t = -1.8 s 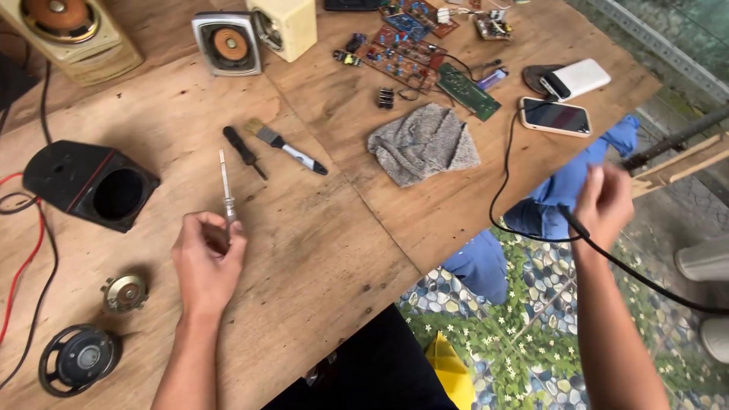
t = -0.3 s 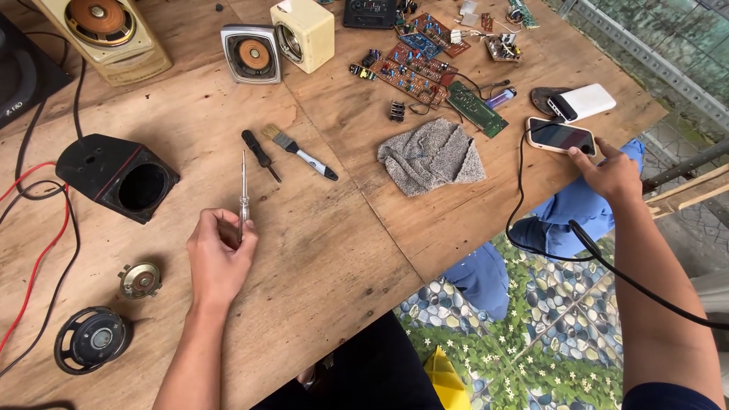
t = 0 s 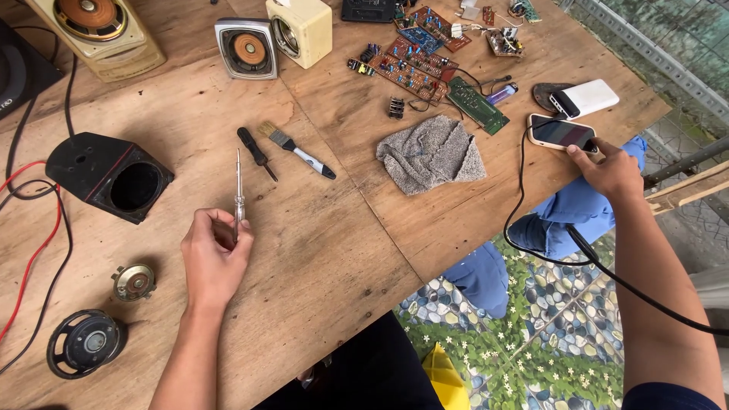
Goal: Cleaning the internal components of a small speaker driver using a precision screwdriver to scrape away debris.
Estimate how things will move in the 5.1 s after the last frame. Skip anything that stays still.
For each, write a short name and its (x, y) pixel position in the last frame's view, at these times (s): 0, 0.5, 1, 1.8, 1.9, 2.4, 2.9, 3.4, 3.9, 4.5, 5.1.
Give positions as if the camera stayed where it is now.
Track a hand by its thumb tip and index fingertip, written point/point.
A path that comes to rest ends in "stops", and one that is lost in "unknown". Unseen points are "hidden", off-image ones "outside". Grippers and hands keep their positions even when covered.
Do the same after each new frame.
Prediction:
clear-handled precision screwdriver: (239, 200) (240, 199) (242, 199) (239, 196) (240, 196) (236, 197) (240, 196) (213, 189) (214, 185) (216, 198) (217, 197)
smartphone in a cream case: (562, 133) (563, 134) (563, 134) (561, 131) (563, 132) (564, 130) (560, 133) (505, 120) hidden hidden hidden
left hand: (244, 224)/(231, 224) (244, 224)/(232, 224) (246, 223)/(235, 223) (246, 218)/(233, 218) (246, 218)/(233, 218) (243, 218)/(230, 218) (247, 217)/(234, 217) (225, 223)/(206, 215) (225, 227)/(210, 219) (222, 224)/(206, 222) (226, 220)/(211, 217)
right hand: (570, 146)/(591, 139) (580, 142)/(604, 139) (579, 256)/(564, 259) (568, 153)/(598, 106) (570, 156)/(598, 107) (568, 159)/(603, 125) (566, 159)/(604, 109) (466, 312)/(471, 291) (213, 196)/(206, 199) (216, 201)/(208, 197) (221, 200)/(216, 193)

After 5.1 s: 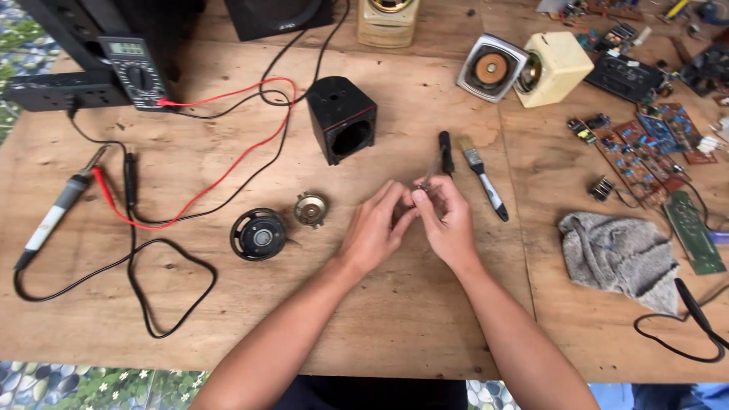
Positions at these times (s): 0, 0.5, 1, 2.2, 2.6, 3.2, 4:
left hand: (416, 211)/(410, 202) (413, 208)/(408, 207) (404, 214)/(401, 210) (403, 218)/(396, 218) (401, 218)/(395, 217) (402, 215)/(400, 216) (403, 210)/(400, 212)

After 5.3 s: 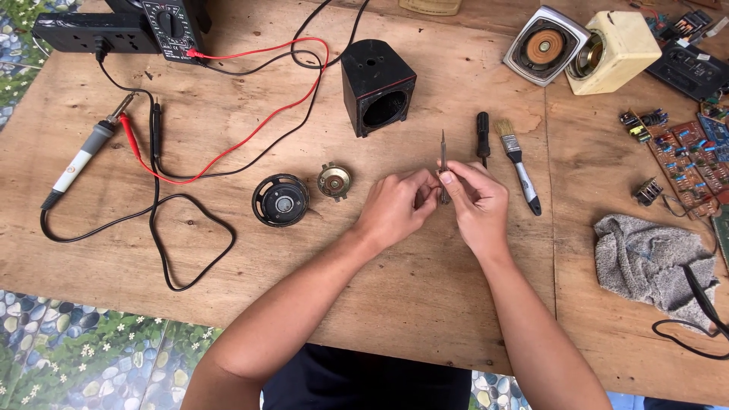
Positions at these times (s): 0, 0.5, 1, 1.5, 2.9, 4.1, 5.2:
clear-handled precision screwdriver: (443, 169) (438, 174) (450, 173) (452, 172) (445, 181) stops
left hand: (436, 195)/(435, 191) (427, 197)/(425, 192) (431, 197)/(432, 194) (434, 193)/(437, 191) (430, 191)/(439, 173) stops
right hand: (445, 174)/(441, 161) (438, 178)/(435, 165) (441, 176)/(442, 163) (444, 175)/(445, 162) (441, 183)/(441, 178) (441, 181)/(437, 176) (439, 181)/(428, 177)

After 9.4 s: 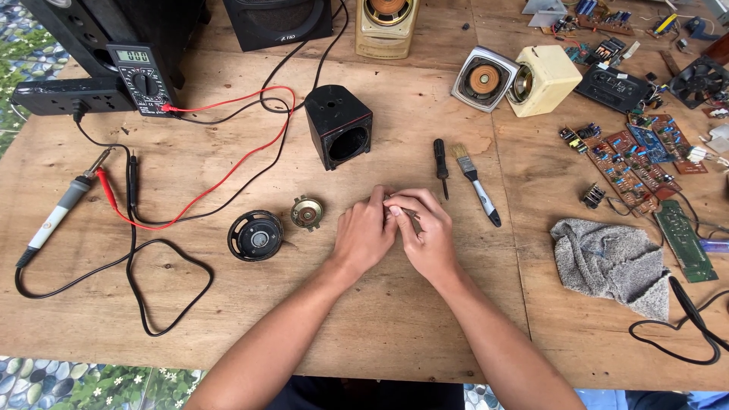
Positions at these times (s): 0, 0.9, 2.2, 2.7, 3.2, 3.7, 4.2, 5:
right hand: (396, 207)/(385, 206) (398, 204)/(387, 203) (405, 200)/(394, 199) (409, 198)/(397, 197) (400, 204)/(389, 203) stops

